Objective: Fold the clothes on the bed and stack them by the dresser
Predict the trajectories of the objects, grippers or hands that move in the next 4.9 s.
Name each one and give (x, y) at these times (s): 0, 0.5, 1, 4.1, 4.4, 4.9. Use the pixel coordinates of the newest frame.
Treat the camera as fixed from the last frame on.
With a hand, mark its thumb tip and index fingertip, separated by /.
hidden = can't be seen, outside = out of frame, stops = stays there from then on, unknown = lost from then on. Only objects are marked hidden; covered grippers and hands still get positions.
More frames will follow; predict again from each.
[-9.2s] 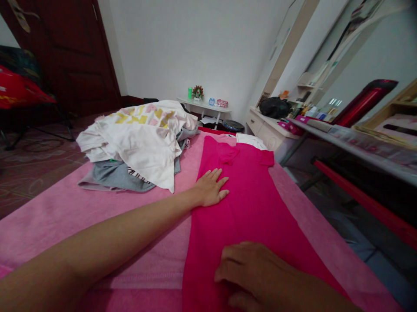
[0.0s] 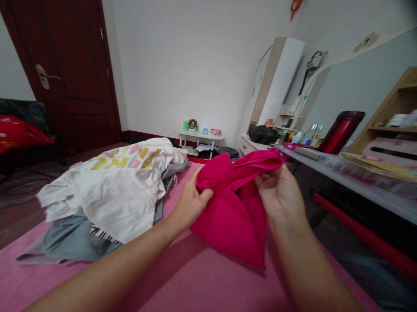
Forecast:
magenta T-shirt: (231, 204) (207, 187) (204, 192) (241, 172) (244, 175) (244, 175)
left hand: (216, 187)/(217, 168) (193, 145)/(196, 141) (186, 212)/(195, 210) (211, 235)/(215, 208) stops
right hand: (267, 158)/(273, 156) (242, 149)/(245, 143) (248, 205)/(242, 202) (260, 168)/(264, 166) (228, 177)/(233, 169) (224, 191)/(229, 185)

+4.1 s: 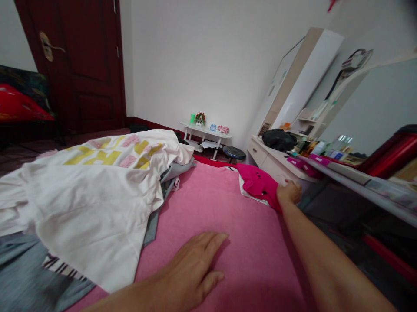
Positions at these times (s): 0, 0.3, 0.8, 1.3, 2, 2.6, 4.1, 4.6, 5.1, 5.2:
white GIRLS UNITE T-shirt: (98, 191) (98, 191) (98, 191) (98, 191) (98, 191) (104, 205) (226, 264) (251, 272) (226, 214) (211, 231)
left hand: (220, 280)/(228, 239) (219, 279)/(229, 240) (217, 276)/(229, 242) (214, 281)/(224, 279) (105, 217)/(128, 190) (91, 188)/(106, 177) (177, 240)/(184, 218) outside (123, 178)/(136, 173) (108, 174)/(124, 167)
right hand: (281, 181)/(284, 179) (239, 186)/(246, 177) (234, 205)/(240, 196) (229, 225)/(238, 213) (236, 224)/(234, 216) (235, 223)/(232, 217) (298, 208)/(299, 203) (346, 209)/(350, 213) (385, 218)/(381, 224) (384, 216)/(375, 218)

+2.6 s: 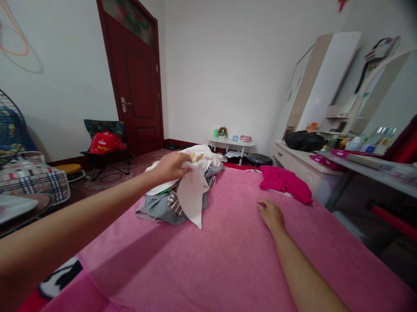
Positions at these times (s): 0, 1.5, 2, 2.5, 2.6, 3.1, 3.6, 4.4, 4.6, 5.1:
white GIRLS UNITE T-shirt: (192, 178) (253, 215) (269, 219) (248, 182) (241, 190) (217, 213) (249, 189) (240, 194) (237, 199) (238, 209)
left hand: (189, 170)/(191, 166) (222, 205)/(224, 195) (259, 279)/(266, 241) (199, 166)/(203, 164) (195, 163)/(199, 161) (195, 166)/(200, 161) (185, 163)/(188, 158) (192, 165)/(197, 161) stops
right hand: (260, 204)/(258, 202) (292, 179)/(293, 176) (336, 181)/(337, 183) (345, 178)/(342, 181) (336, 174)/(333, 176) (222, 212)/(225, 203) (330, 173)/(344, 175) (255, 182)/(261, 183) (248, 189)/(253, 186) (245, 198)/(248, 197)

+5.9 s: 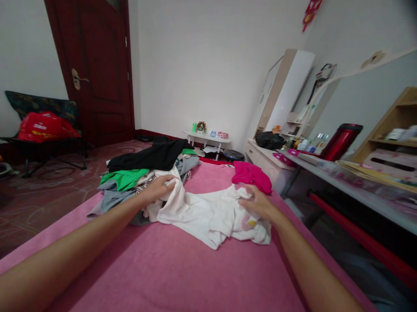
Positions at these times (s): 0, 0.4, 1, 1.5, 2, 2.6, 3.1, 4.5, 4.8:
white GIRLS UNITE T-shirt: (208, 212) (215, 218) (230, 199) (219, 188) (227, 182) (202, 243) (210, 233) (206, 226) (205, 218)
left hand: (176, 185)/(179, 183) (160, 222)/(174, 216) (173, 152)/(171, 142) (190, 203)/(201, 189) (195, 175)/(199, 175) (160, 285)/(187, 268) (215, 215)/(219, 206) (185, 185)/(189, 182) (183, 156)/(180, 158)
right hand: (245, 201)/(246, 187) (254, 222)/(255, 218) (271, 183)/(273, 180) (244, 211)/(236, 196) (261, 188)/(252, 180) (244, 228)/(239, 224) (238, 187)/(242, 183) (235, 187)/(239, 183) (244, 183)/(243, 187)

